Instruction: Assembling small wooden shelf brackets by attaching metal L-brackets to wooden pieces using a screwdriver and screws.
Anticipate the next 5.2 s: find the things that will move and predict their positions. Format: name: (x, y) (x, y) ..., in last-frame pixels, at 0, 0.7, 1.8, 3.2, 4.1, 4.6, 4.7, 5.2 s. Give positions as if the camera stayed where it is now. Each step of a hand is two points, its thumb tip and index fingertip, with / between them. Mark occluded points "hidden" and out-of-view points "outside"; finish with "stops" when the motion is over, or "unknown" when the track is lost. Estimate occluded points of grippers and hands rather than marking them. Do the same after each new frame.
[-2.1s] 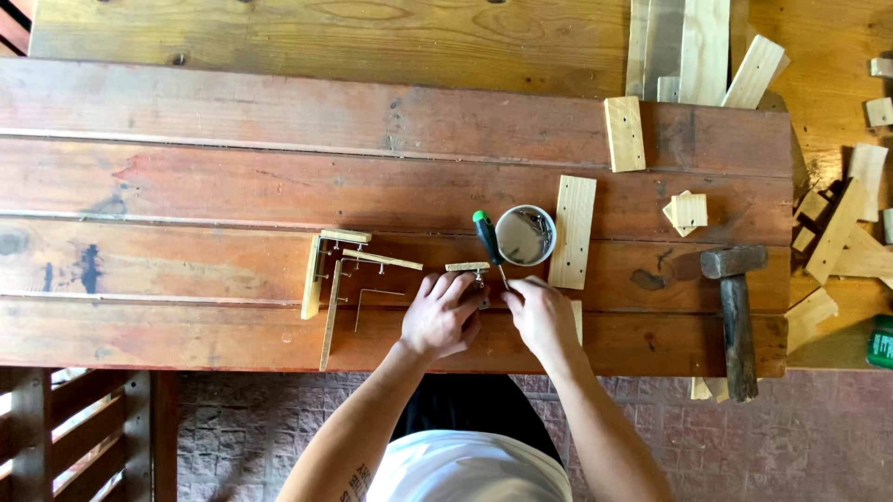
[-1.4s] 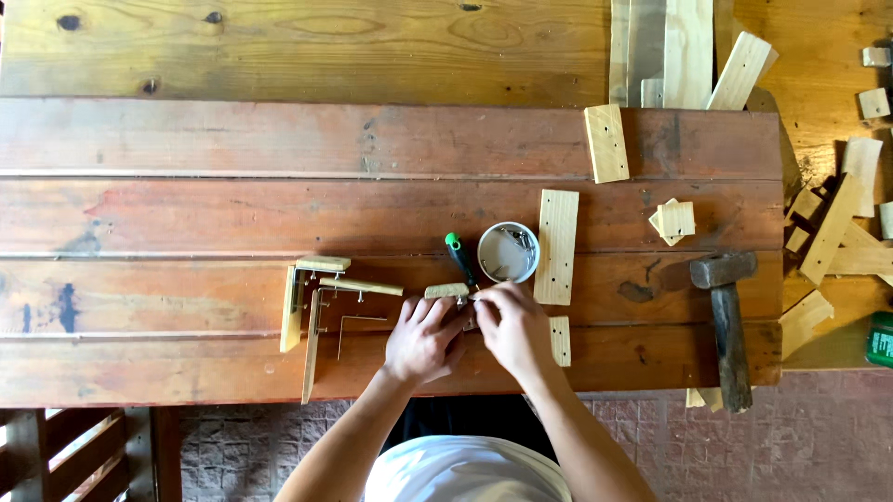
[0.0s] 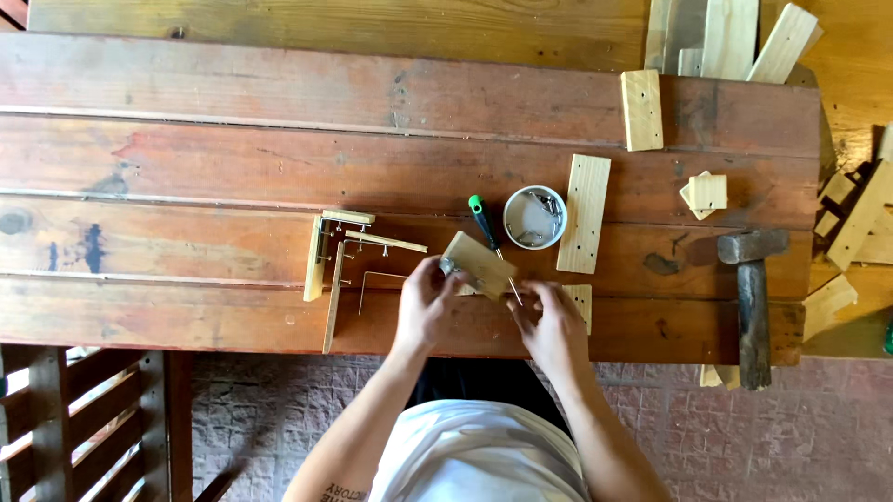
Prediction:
green and black screwdriver: (487, 229) (600, 274) (547, 290) (494, 231) (494, 231) (489, 226) (516, 217) (565, 276)
medium drilled wooden piece: (479, 265) (491, 263) (492, 259) (485, 287) (500, 267) (487, 286) stops
metal L-bracket: (449, 266) (479, 238) (476, 249) (470, 272) (480, 258) (467, 265) stops
left hand: (461, 273)/(456, 263) (479, 267)/(468, 243) (484, 286)/(484, 269) (477, 300)/(472, 295) (525, 270)/(529, 255) (473, 282)/(462, 270) (475, 280)/(465, 266) (474, 280)/(470, 262)
right hand: (509, 307)/(523, 290) (526, 287)/(527, 281) (501, 281)/(489, 269) (503, 297)/(512, 287) (515, 305)/(516, 294) (516, 316)/(514, 303) (525, 298)/(527, 290) (498, 270)/(500, 264)

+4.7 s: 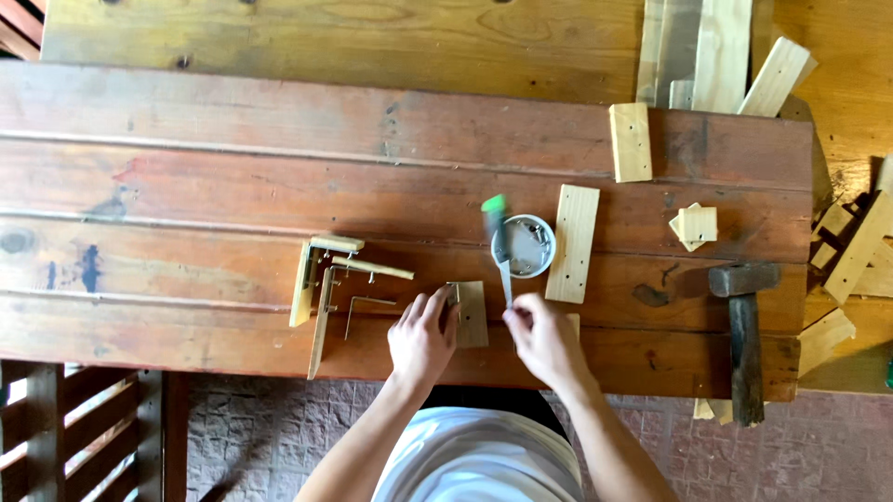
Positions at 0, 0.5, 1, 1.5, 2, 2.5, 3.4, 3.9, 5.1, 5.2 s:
green and black screwdriver: (500, 245) (538, 314) (515, 335) (499, 324) (501, 256) (487, 258) stops
medium drilled wooden piece: (470, 314) (461, 320) (459, 319) (462, 324) (460, 320) (462, 316) (465, 313) (467, 325) (448, 315) (448, 315)
metal L-bracket: (452, 294) (451, 296) (450, 294) (450, 297) (449, 296) (450, 293) (451, 293) (447, 293) (354, 301) (354, 301)
left hand: (458, 307)/(449, 293) (456, 309)/(453, 290) (455, 310)/(453, 291) (457, 310)/(453, 298) (456, 308)/(451, 290) (457, 304)/(450, 288) (461, 306)/(451, 292) (458, 308)/(449, 294) (372, 336)/(366, 353) (396, 344)/(391, 347)
right hand: (511, 325)/(514, 316) (477, 301)/(478, 296) (464, 311)/(462, 302) (460, 314)/(447, 284) (501, 313)/(504, 303) (498, 323)/(502, 305) (500, 287)/(499, 280) (454, 295)/(446, 278) (423, 320)/(438, 328) (455, 320)/(472, 316)

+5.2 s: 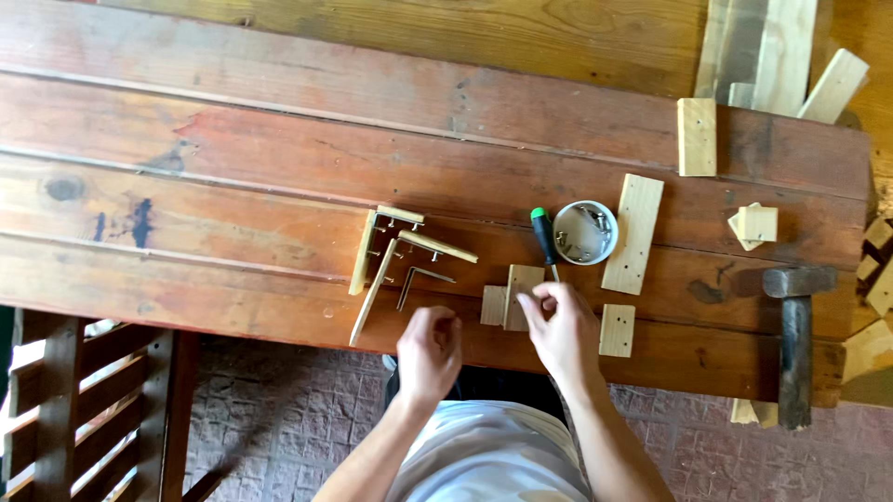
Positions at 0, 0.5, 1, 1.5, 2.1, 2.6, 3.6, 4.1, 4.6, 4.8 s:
medium drilled wooden piece: (523, 296) (513, 296) (581, 320) (638, 325) (659, 248) (642, 250) stops
small drilled wooden piece: (493, 305) (492, 299) (551, 325) (615, 353) (626, 314) stops
medium drilled wooden piece: (361, 252) (361, 252) (361, 252) (361, 252) (361, 252) (361, 252) (490, 271) (502, 271) (518, 260) (522, 245)
small drilled wooden piece: (400, 215) (400, 215) (400, 215) (400, 215) (400, 215) (400, 215) (485, 255) (499, 293) (505, 280) (508, 267)
metal L-bracket: (378, 220) (378, 220) (378, 220) (378, 220) (378, 220) (378, 220) (474, 268) (517, 289) (519, 279) (523, 266)
left hand: (454, 321)/(449, 323) (495, 330)/(488, 308) (553, 351)/(553, 324) (627, 369)/(617, 338) (611, 307)/(603, 274) (390, 267)/(374, 235) (446, 288)/(460, 220) (512, 343)/(522, 321) (514, 314)/(526, 304) (513, 302)/(530, 287)
right hand: (516, 301)/(533, 298) (508, 328)/(531, 308) (568, 349)/(589, 340) (634, 354)/(638, 331) (649, 284)/(648, 268) (469, 226)/(468, 214) (513, 274)/(510, 265) (522, 307)/(526, 297) (548, 312)/(560, 302) (548, 318)/(554, 309)

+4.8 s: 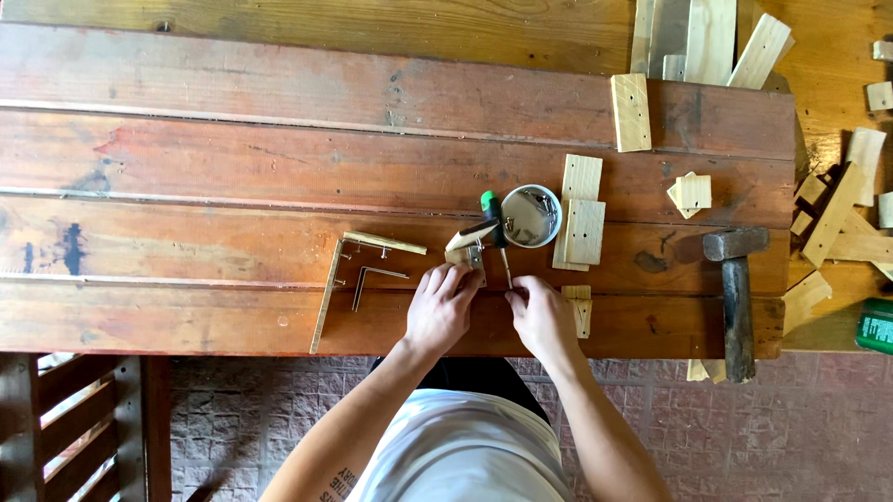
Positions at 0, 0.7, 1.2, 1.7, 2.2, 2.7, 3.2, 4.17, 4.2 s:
green and black screwdriver: (497, 227) (574, 290) (555, 295) (552, 298) (537, 289) (549, 287) (557, 295) (545, 238) (539, 231)
medium drilled wooden piece: (472, 237) (476, 220) stops
left hand: (470, 293)/(485, 277) (482, 274)/(486, 262) stops
right hand: (509, 304)/(514, 293) (513, 279)/(516, 274) (500, 279)/(508, 277) (496, 278)/(509, 279) (501, 277)/(491, 270) (498, 279)/(500, 261) (501, 276)/(496, 249) (517, 280)/(516, 270) (518, 280)/(518, 271)

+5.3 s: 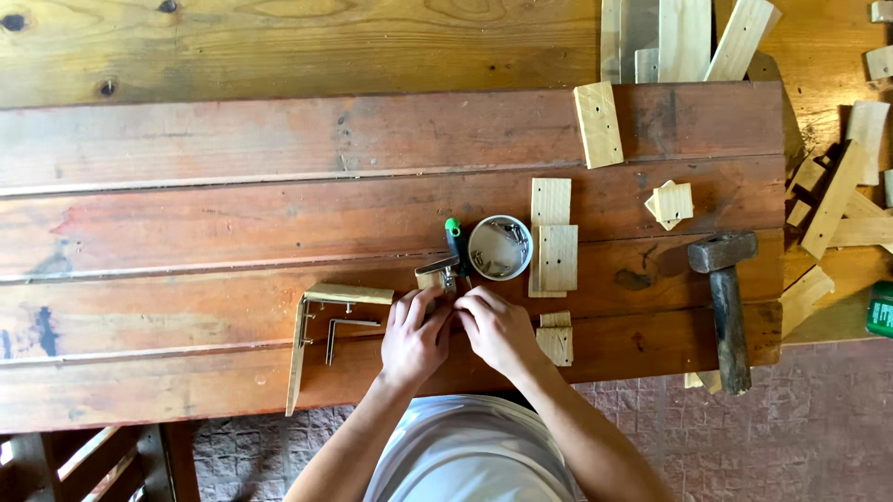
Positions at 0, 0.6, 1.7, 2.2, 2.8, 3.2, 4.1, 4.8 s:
green and black screwdriver: (459, 251) (459, 251) (459, 251) (459, 251) (556, 284) (542, 281) (504, 309) (516, 307)
right hand: (466, 320)/(460, 317) (468, 309)/(461, 317) (491, 313)/(489, 306) (483, 303)/(488, 298) (490, 291)/(492, 282) (480, 289)/(481, 284) (464, 300)/(449, 289) (463, 296)/(456, 286)

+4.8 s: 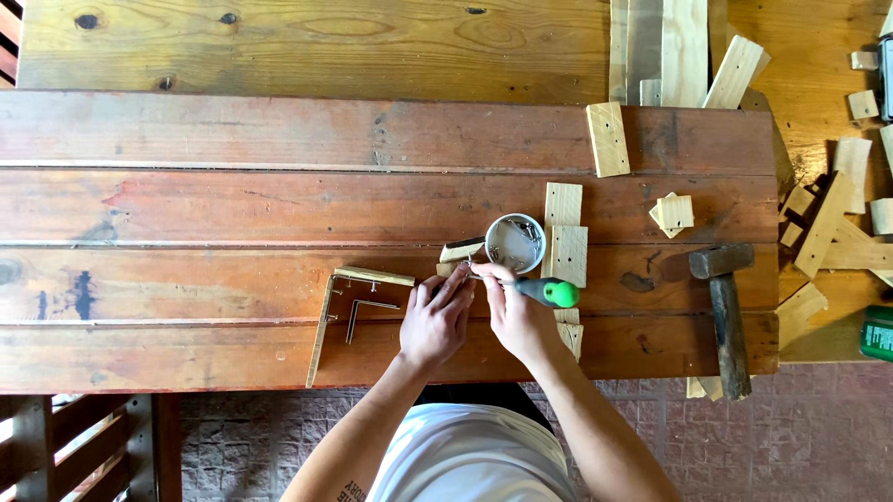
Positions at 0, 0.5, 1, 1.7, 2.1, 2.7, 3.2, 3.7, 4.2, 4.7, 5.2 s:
green and black screwdriver: (534, 289) (490, 241) (471, 234) (471, 234) (471, 234) (471, 234) (472, 240) (584, 301) (551, 296) (521, 316) (536, 316)
medium drilled wooden piece: (462, 250) (462, 249) (463, 250) (462, 252) (464, 252) (496, 294) (462, 297) stops
metal L-bracket: (467, 265) (468, 266) (468, 267) (467, 264) (468, 265) (455, 309) (459, 283) (458, 271) stops
left hand: (467, 297)/(476, 280) (468, 298)/(476, 280) (468, 297)/(475, 284) (468, 296)/(477, 279) (469, 295)/(474, 277) (478, 302)/(465, 279) (459, 297)/(437, 272) (455, 297)/(457, 286) stops
right hand: (484, 278)/(479, 268) (492, 299)/(493, 289) (472, 283)/(479, 282) (512, 269)/(507, 259) (474, 263)/(469, 248) (488, 308)/(495, 294) (504, 317)/(509, 299) (498, 301)/(501, 294) (477, 295)/(482, 290) (470, 300)/(462, 272) (482, 302)/(473, 291)

